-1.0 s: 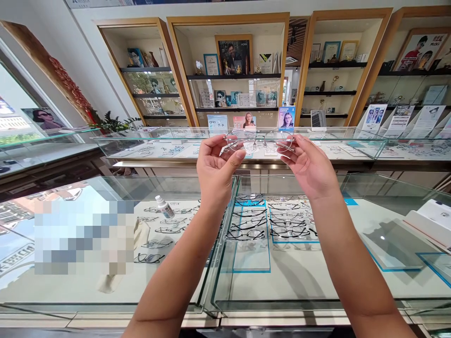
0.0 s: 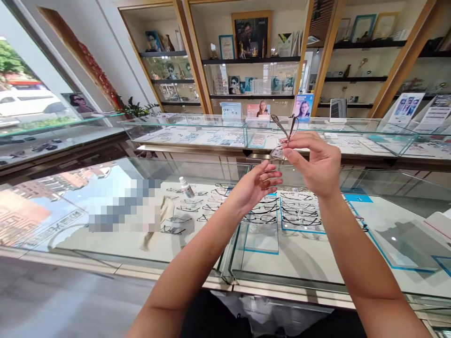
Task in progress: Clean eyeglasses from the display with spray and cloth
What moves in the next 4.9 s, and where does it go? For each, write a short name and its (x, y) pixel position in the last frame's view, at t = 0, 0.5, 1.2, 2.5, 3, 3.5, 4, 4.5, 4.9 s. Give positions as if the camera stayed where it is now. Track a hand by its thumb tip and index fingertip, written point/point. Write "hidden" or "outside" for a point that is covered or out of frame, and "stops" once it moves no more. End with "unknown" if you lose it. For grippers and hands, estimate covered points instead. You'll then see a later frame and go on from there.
silver thin-rimmed eyeglasses: (282, 141) (232, 169) (230, 184) hidden hidden hidden hidden hidden hidden
glass display case door: hidden hidden hidden (286, 267) (285, 272) (317, 328) stops
black-framed eyeglasses: hidden hidden hidden (339, 221) (339, 221) (339, 221) (343, 221) (423, 331) (387, 300)
left hand: (270, 160)/(275, 172) (204, 239)/(201, 247) (201, 238)/(198, 250) (277, 290)/(277, 291) (276, 298)/(275, 298) outside (337, 219)/(333, 223) outside (377, 298)/(375, 306)
right hand: (282, 150)/(284, 152) (236, 175)/(235, 177) (232, 179)/(235, 182) outside outside outside outside outside outside

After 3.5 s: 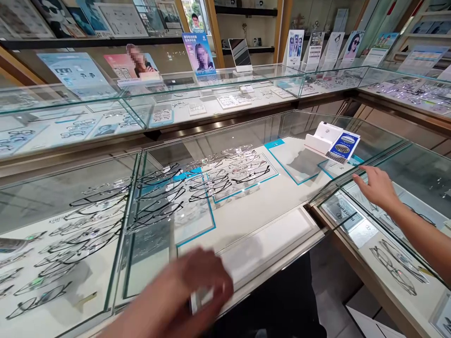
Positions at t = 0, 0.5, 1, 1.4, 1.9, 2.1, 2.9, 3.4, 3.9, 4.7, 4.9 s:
black-framed eyeglasses: (251, 174) (255, 172) (301, 227) (292, 213) (304, 169) stops
thin brown-framed eyeglasses: (247, 166) (247, 166) (247, 166) (247, 166) (247, 166) (247, 166) (247, 166) (247, 166) (260, 161) (282, 201) (288, 185)
left hand: (232, 302)/(231, 314) (250, 173)/(249, 177) (301, 234)/(295, 240) (288, 215)/(287, 221) (303, 169)/(303, 171) (303, 169)/(303, 170) unknown
right hand: (354, 173)/(359, 167) (352, 173)/(356, 168) stops

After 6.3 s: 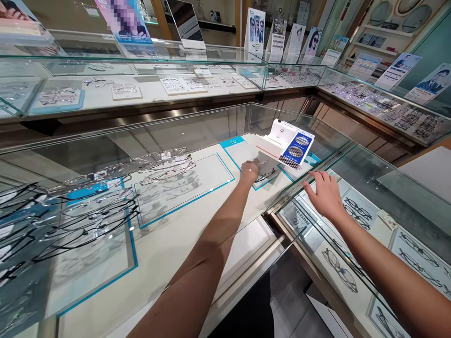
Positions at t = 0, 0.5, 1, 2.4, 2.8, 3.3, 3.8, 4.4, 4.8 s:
thin pink-framed eyeglasses: (168, 174) (168, 174) (168, 174) (168, 174) (177, 172) (237, 286) (229, 188) (252, 166) (256, 166)
left hand: (262, 168)/(258, 163) (258, 168)/(252, 163) (257, 169)/(255, 163) (175, 196)/(178, 186) (186, 186)/(187, 178) (233, 309)/(244, 286) (236, 201)/(232, 187) (256, 165)/(254, 167) (264, 165)/(259, 166)

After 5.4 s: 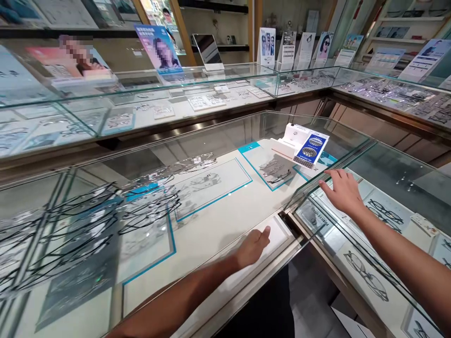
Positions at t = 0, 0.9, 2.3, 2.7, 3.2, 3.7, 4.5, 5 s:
thin metal-framed eyeglasses: (194, 165) (201, 162) (255, 186) (255, 163) (260, 162) (258, 160) (256, 160) (261, 160)
left hand: (271, 224)/(259, 244) (200, 166)/(200, 168) (252, 186)/(255, 189) (254, 163)/(256, 164) (261, 166)/(260, 162) (256, 168)/(254, 155) (249, 166)/(250, 164) (257, 163)/(254, 164)

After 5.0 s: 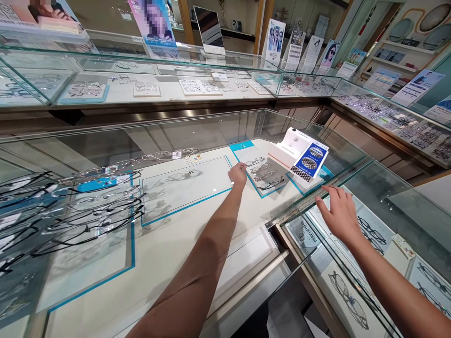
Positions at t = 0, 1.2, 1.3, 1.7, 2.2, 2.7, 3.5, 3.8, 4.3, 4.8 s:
pale gold eyeglasses with tag: (172, 154) (172, 154) (172, 154) (172, 154) (172, 154) (172, 154) (172, 154) (176, 151) outside (238, 228)
left hand: (249, 165)/(245, 166) (248, 164)/(245, 162) (244, 165)/(245, 162) (252, 173)/(251, 173) (250, 171)/(248, 171) (244, 245)/(228, 269) (172, 154)/(176, 157) (182, 157)/(181, 157) outside/(266, 337) (238, 237)/(244, 227)

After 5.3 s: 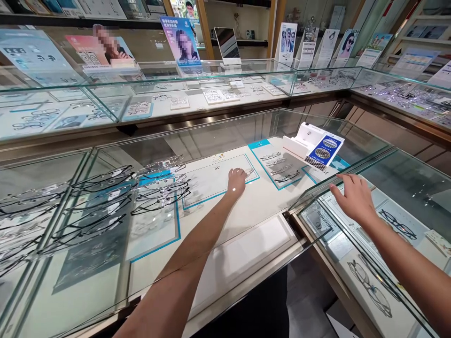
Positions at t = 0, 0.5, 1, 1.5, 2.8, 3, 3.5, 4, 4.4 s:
pale gold eyeglasses with tag: (244, 174) (243, 178) (246, 164) (255, 156) (265, 153) stops
left hand: (244, 180)/(250, 178) (238, 185)/(235, 183) (240, 168)/(238, 169) (254, 159)/(250, 158) unknown
right hand: (333, 182)/(337, 176) (333, 183)/(338, 176) (333, 183)/(337, 177) (332, 184)/(337, 178) (333, 185)/(337, 178) (334, 184)/(337, 178) (335, 181)/(341, 174) (178, 207)/(181, 199) (171, 196)/(178, 196)

